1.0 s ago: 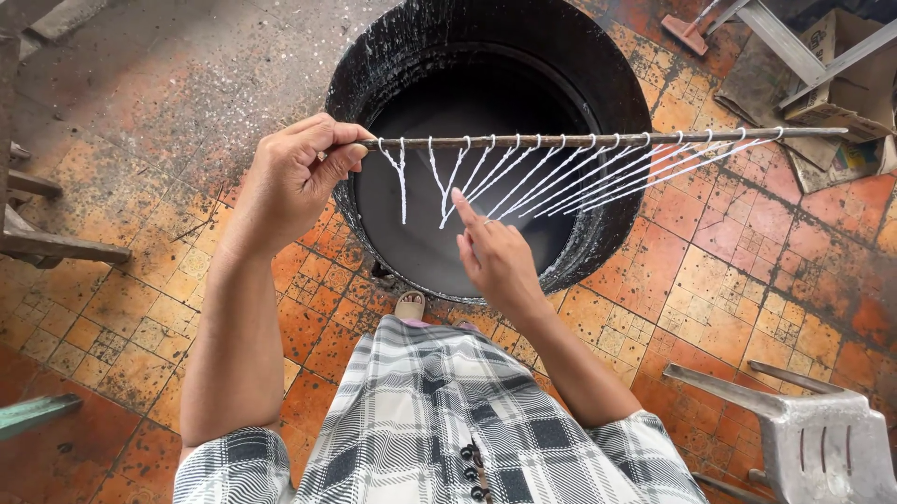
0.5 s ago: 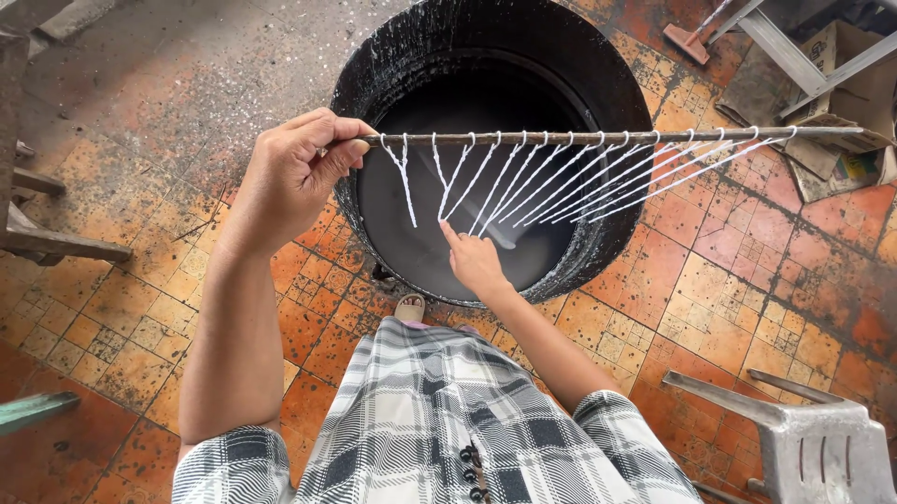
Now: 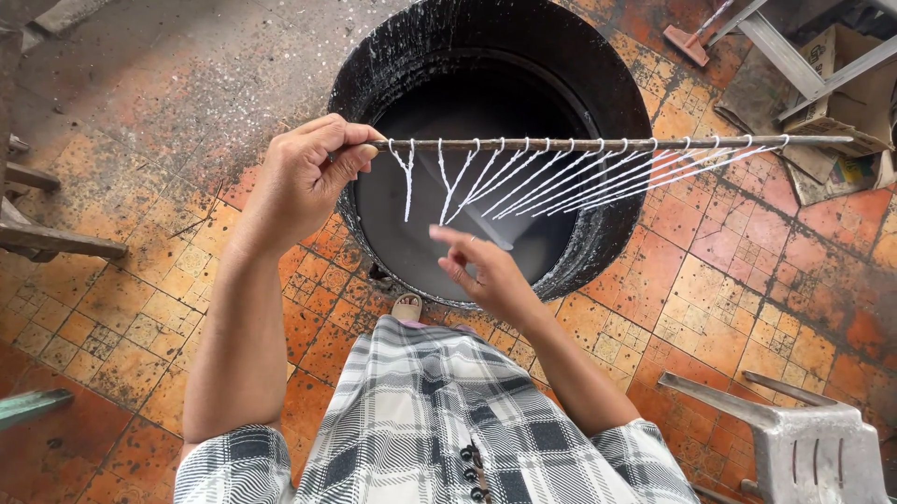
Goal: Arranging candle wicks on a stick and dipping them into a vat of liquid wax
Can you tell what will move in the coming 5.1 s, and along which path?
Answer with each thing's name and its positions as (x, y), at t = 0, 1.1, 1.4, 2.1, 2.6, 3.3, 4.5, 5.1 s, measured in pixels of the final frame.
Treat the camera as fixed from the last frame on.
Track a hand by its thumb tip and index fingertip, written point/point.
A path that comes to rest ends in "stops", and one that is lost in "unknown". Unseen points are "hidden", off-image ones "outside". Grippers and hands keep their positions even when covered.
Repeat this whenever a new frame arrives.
wooden stick with white wicks: (603, 144) (610, 140) (609, 138) (625, 141) (630, 151) (641, 167) (637, 171) (633, 181)
left hand: (372, 140)/(380, 139) (379, 134)/(387, 133) (382, 131)/(391, 133) (395, 135)/(402, 134) (424, 148)/(431, 148) (434, 164)/(439, 162) (435, 167)/(441, 167) (442, 185)/(447, 188)
right hand: (440, 267)/(432, 241) (438, 281)/(435, 258) (458, 294)/(470, 313) (453, 267)/(450, 230) (441, 232)/(453, 170) (438, 246)/(437, 199) (512, 206)/(508, 199) (556, 203)/(547, 194)

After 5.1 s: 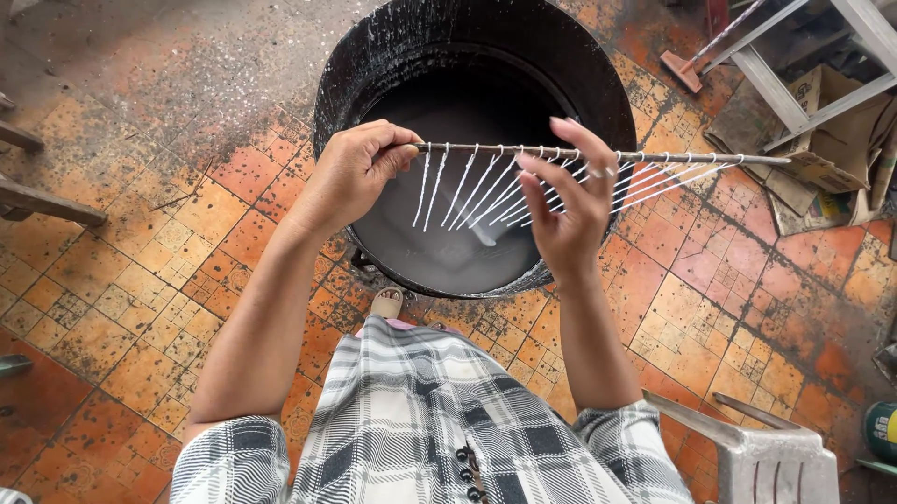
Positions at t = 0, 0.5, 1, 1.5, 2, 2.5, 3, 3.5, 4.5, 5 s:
wooden stick with white wicks: (600, 154) (585, 164) (510, 104) (65, 36) outside outside outside outside outside outside
left hand: (415, 143)/(421, 148) (406, 163)/(412, 168) (265, 148)/(269, 139) outside outside outside outside outside outside outside
right hand: (524, 167)/(517, 159) (549, 248)/(546, 244) (511, 259)/(522, 265) (436, 239)/(450, 265) (461, 245)/(469, 248) (462, 238)/(470, 226) outside outside outside outside

